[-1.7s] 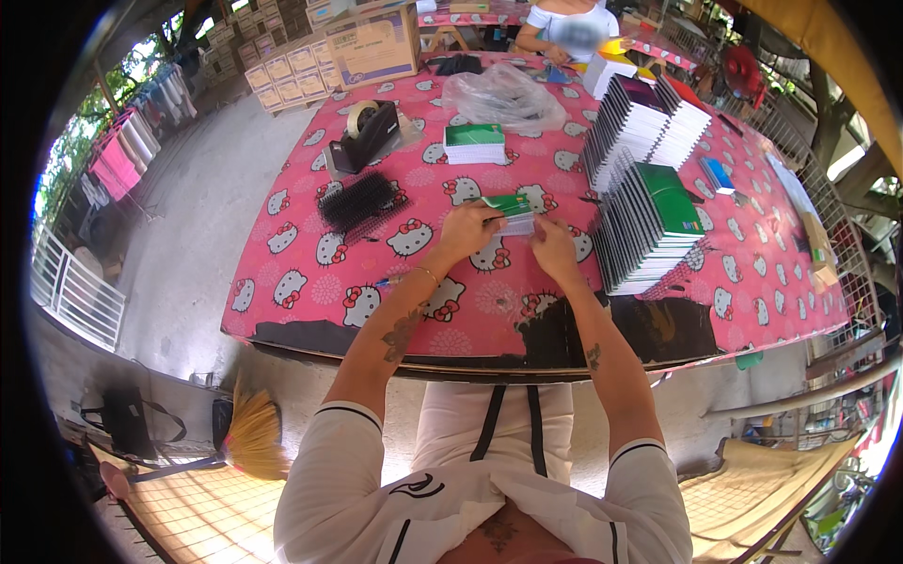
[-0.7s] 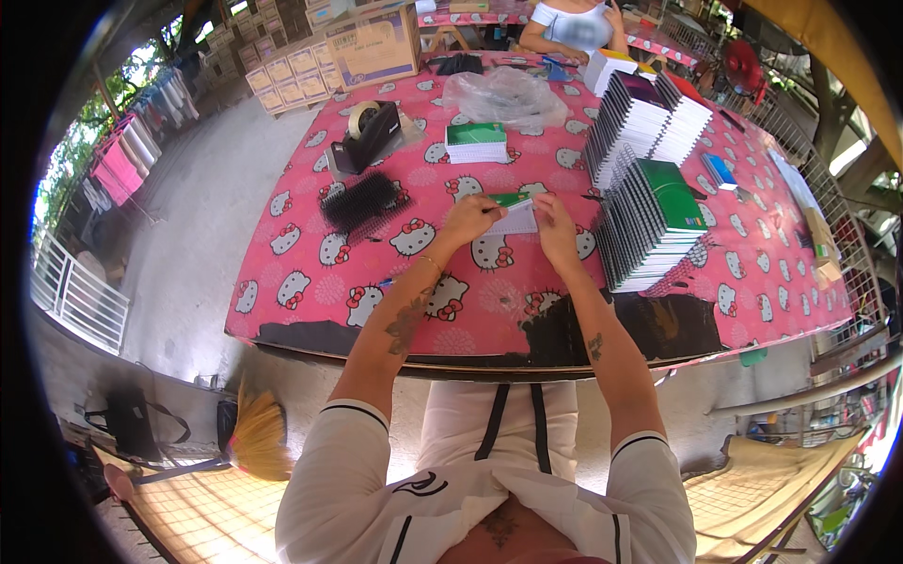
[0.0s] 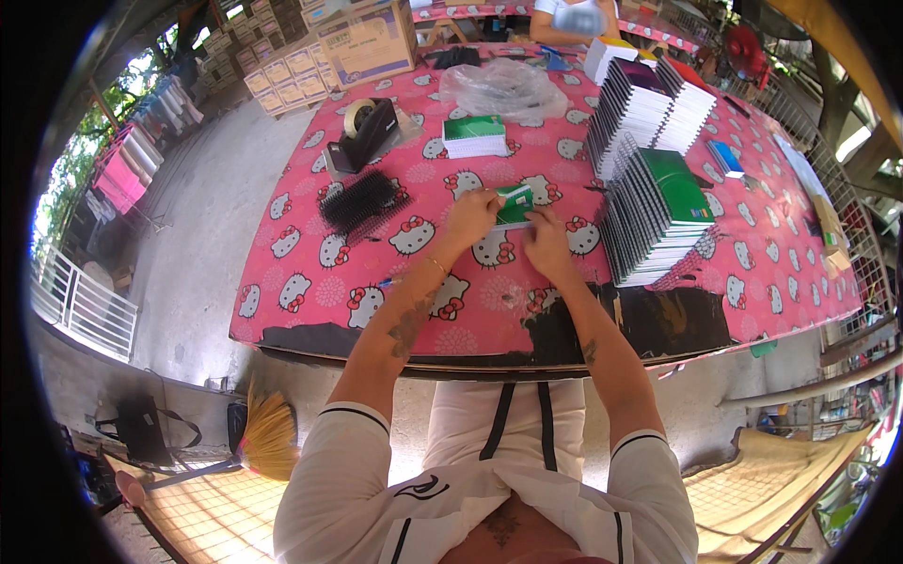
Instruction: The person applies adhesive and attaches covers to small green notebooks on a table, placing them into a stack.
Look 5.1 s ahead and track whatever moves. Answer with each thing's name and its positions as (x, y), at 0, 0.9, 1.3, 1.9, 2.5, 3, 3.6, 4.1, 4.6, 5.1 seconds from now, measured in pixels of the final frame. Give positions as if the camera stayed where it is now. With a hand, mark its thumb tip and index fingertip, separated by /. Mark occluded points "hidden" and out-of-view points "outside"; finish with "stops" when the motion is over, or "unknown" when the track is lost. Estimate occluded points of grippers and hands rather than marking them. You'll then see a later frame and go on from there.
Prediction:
small green notebook: (514, 203) (521, 282) (526, 280) (532, 284) (528, 289) (527, 310) (529, 314) (539, 311) (544, 314) (529, 307)
thin black spiral coil: hidden hidden (374, 203) (467, 247) (485, 265) (499, 286) (496, 283) (509, 278) (527, 285) (518, 289)
left hand: (502, 202)/(495, 201) (509, 287)/(515, 259) (393, 210)/(391, 202) (459, 250)/(464, 239) (480, 272)/(483, 259) (501, 293)/(493, 283) (509, 301)/(500, 263) (521, 335)/(505, 279) (536, 323)/(514, 261) (505, 300)/(509, 277)
right hand: (530, 226)/(532, 206) (528, 288)/(528, 270) (537, 287)/(534, 274) (544, 290)/(541, 277) (541, 294)/(538, 282) (536, 312)/(532, 301) (535, 312)/(533, 298) (541, 316)/(540, 299) (537, 321)/(534, 304) (532, 315)/(528, 301)

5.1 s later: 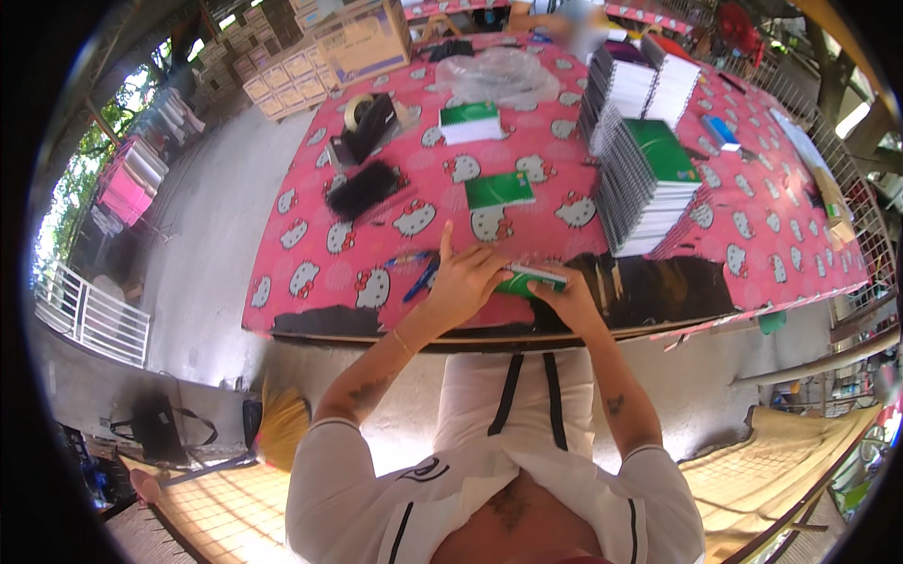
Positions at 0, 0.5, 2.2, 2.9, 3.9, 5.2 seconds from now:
small green notebook: (528, 281) (524, 289) (514, 279) (517, 284) (527, 291) (662, 148)
thin black spiral coil: (516, 264) (516, 271) (512, 266) (518, 273) (537, 278) (634, 146)
left hand: (504, 275)/(507, 252) (500, 279)/(499, 268) (531, 329)/(513, 276) (547, 317)/(527, 259) (535, 288)/(537, 274) (537, 129)/(529, 124)
right hand: (531, 289)/(527, 275) (535, 287)/(531, 262) (523, 287)/(519, 274) (523, 293)/(519, 275) (556, 286)/(554, 280) (732, 189)/(736, 166)

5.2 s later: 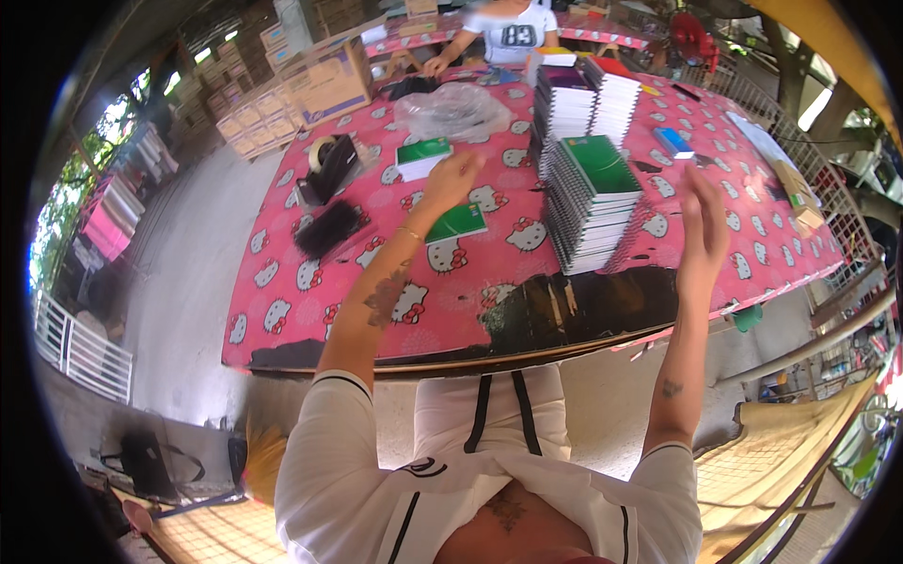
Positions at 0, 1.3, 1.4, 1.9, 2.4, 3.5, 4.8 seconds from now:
small green notebook: (454, 223) (480, 287) (484, 285) (490, 292) (483, 292) (484, 293) (500, 300)
thin black spiral coil: hidden hidden hidden hidden (392, 246) (444, 272) (478, 275)
left hand: (494, 160)/(488, 155) (471, 291)/(475, 266) (468, 297)/(472, 267) (458, 290)/(462, 264) (412, 250)/(414, 241) (453, 278)/(453, 264) (484, 307)/(469, 260)
right hand: (676, 196)/(680, 174) (503, 286)/(508, 257) (493, 285)/(508, 246) (495, 290)/(494, 273) (495, 297)/(489, 282) (494, 294)/(490, 281) (503, 300)/(496, 284)

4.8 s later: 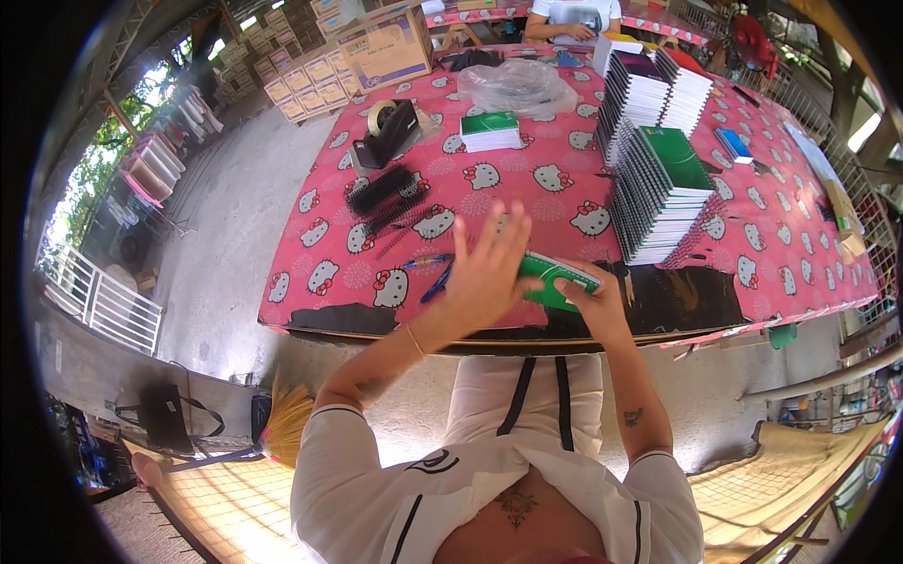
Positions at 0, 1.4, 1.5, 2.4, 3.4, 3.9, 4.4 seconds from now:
small green notebook: (556, 282) (533, 285) (546, 286) (548, 297) (674, 155) stops
thin black spiral coil: (533, 254) (533, 274) (549, 279) (557, 285) (651, 157) (660, 162) hidden
left hand: (538, 287)/(527, 237) (553, 333)/(541, 277) (560, 313)/(545, 254) (554, 293)/(557, 281) (645, 158)/(662, 153) (494, 122)/(470, 115) (475, 128)/(469, 128)
right hand: (558, 282)/(552, 265) (543, 298)/(539, 278) (542, 298)/(537, 279) (577, 294)/(573, 285) (690, 191)/(699, 164) (538, 216)/(543, 181) (508, 151)/(517, 130)

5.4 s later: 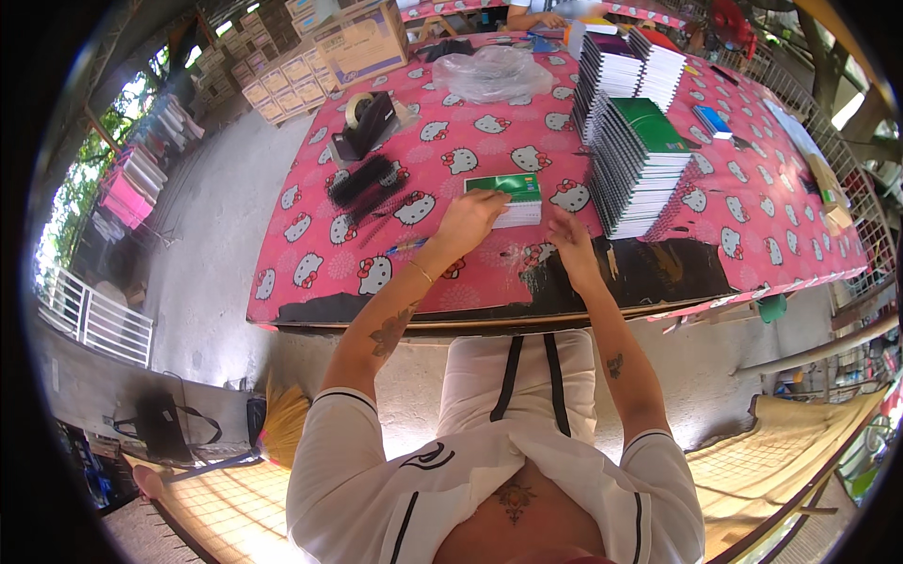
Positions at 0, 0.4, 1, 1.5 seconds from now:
small green notebook: (504, 189) (503, 184) (511, 182) (509, 257)
left hand: (504, 210)/(508, 195) (501, 201)/(502, 190) (498, 192)/(501, 177) (500, 254)/(497, 223)
right hand: (548, 233)/(554, 205) (536, 228)/(542, 199) (533, 203)/(536, 169) (522, 259)/(528, 229)

